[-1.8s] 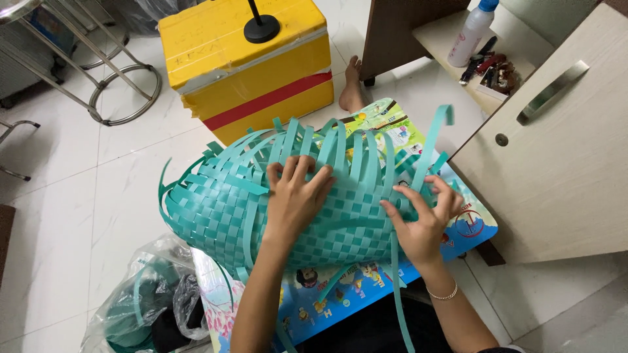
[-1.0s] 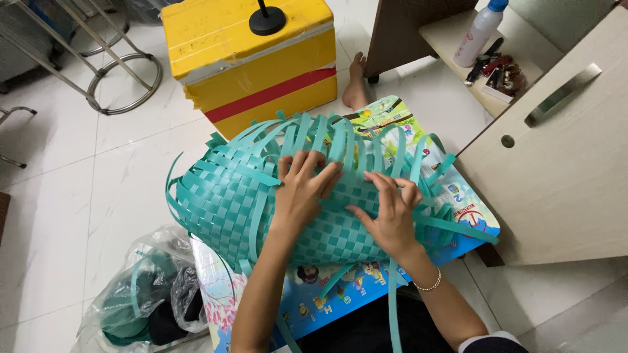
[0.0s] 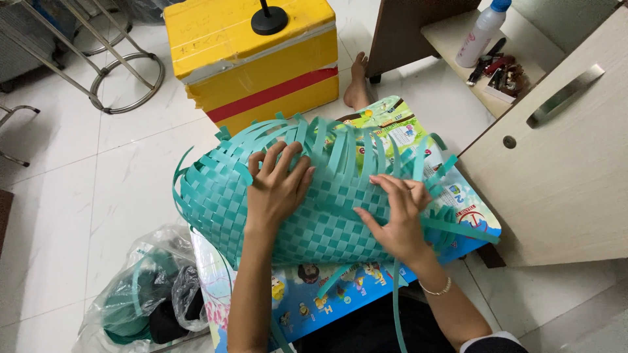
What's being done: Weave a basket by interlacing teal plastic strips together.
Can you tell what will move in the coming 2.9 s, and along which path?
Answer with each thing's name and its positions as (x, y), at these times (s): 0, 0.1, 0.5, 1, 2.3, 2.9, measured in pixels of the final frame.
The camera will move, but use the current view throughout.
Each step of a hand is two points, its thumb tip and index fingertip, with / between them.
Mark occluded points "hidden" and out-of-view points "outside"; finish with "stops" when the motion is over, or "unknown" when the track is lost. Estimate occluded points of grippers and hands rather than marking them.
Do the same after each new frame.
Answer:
teal woven plastic basket: (316, 201) (314, 199) (304, 188) (293, 172) (325, 204) (325, 204)
left hand: (314, 165)/(304, 164) (309, 167)/(299, 163) (285, 170)/(271, 161) (327, 259)/(330, 255) (116, 212)/(139, 200) (166, 195)/(185, 186)
right hand: (356, 206)/(371, 177) (367, 206)/(377, 179) (357, 265)/(328, 260) (343, 212)/(312, 204) (314, 58)/(314, 17) (267, 20)/outside

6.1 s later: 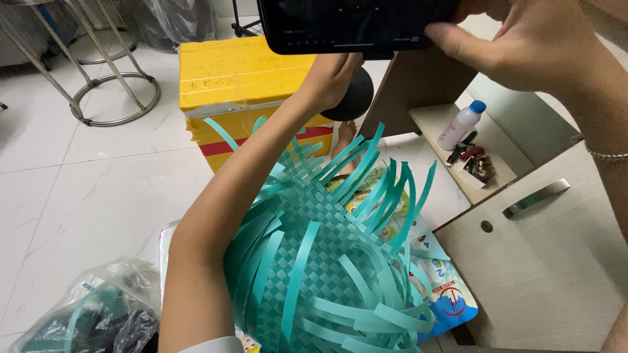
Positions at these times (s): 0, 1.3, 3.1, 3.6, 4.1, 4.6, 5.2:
smartphone on black stand: (353, 29) (343, 30) (335, 49) (334, 53) (336, 52) (336, 54) (331, 51)
left hand: (357, 49)/(362, 63) (340, 35)/(338, 47) (327, 75)/(328, 85) (330, 79)/(329, 93) stops

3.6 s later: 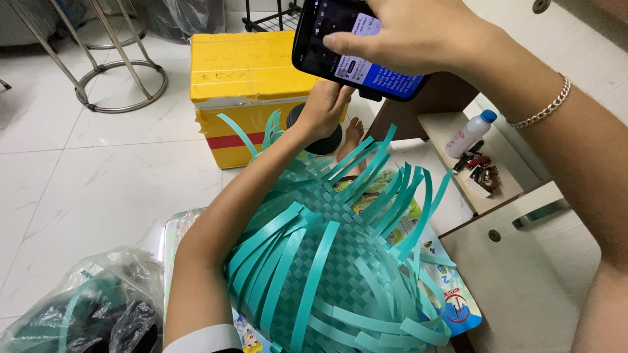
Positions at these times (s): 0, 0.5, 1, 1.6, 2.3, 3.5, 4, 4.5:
smartphone on black stand: (355, 56) (355, 55) (357, 57) (352, 54) (362, 66) (342, 59) (347, 71) (340, 62)
left hand: (351, 82)/(348, 96) (353, 83)/(350, 98) (354, 85)/(349, 100) (353, 83)/(351, 95) (359, 88)/(356, 99) (350, 89)/(352, 102) (353, 97)/(352, 115) (340, 95)/(341, 114)

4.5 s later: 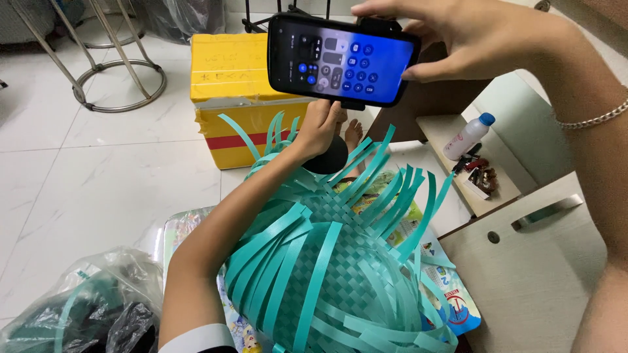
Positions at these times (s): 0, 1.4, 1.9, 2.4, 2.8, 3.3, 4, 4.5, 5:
smartphone on black stand: (339, 67) (338, 69) (276, 53) (260, 47) (263, 56) (261, 57) (281, 50) (298, 31) (309, 27)
left hand: (339, 99)/(340, 118) (338, 100)/(337, 118) (284, 87)/(279, 102) (273, 78)/(274, 95) (275, 85)/(274, 100) (274, 86)/(273, 101) (243, 95)/(240, 82) (247, 176)/(244, 176) (244, 179)/(244, 181)
right hand: (403, 78)/(355, 14) (348, 58)/(335, 25) unknown

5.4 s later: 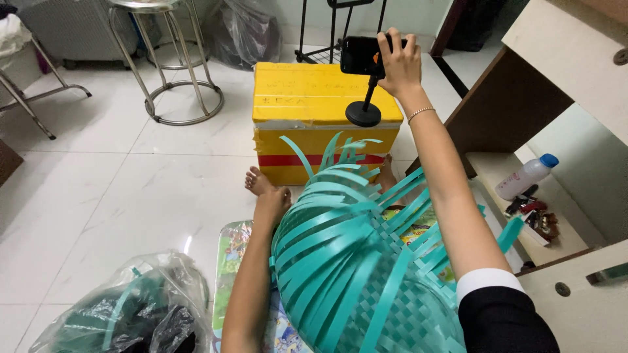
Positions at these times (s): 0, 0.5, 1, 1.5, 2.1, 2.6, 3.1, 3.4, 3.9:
smartphone on black stand: (373, 65) (372, 65) (367, 65) (354, 64) (355, 67) (359, 75) (358, 77) (356, 73) (354, 71)
right hand: (382, 74)/(382, 38) (385, 72)/(383, 39) (379, 75)/(376, 38) (363, 76)/(359, 38) (363, 80)/(358, 41) (369, 84)/(363, 49) (367, 89)/(365, 48) (364, 84)/(364, 45) (363, 82)/(363, 43)

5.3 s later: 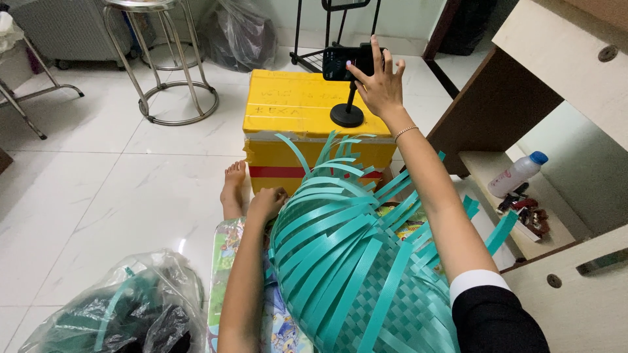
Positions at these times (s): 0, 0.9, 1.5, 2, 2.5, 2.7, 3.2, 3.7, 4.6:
right hand: (357, 79)/(348, 63) (361, 76)/(356, 56) (388, 74)/(384, 48) (362, 75)/(349, 56) (367, 81)/(351, 62) (374, 78)/(356, 57) (371, 79)/(353, 63) (389, 66)/(400, 48) (368, 85)/(387, 61)

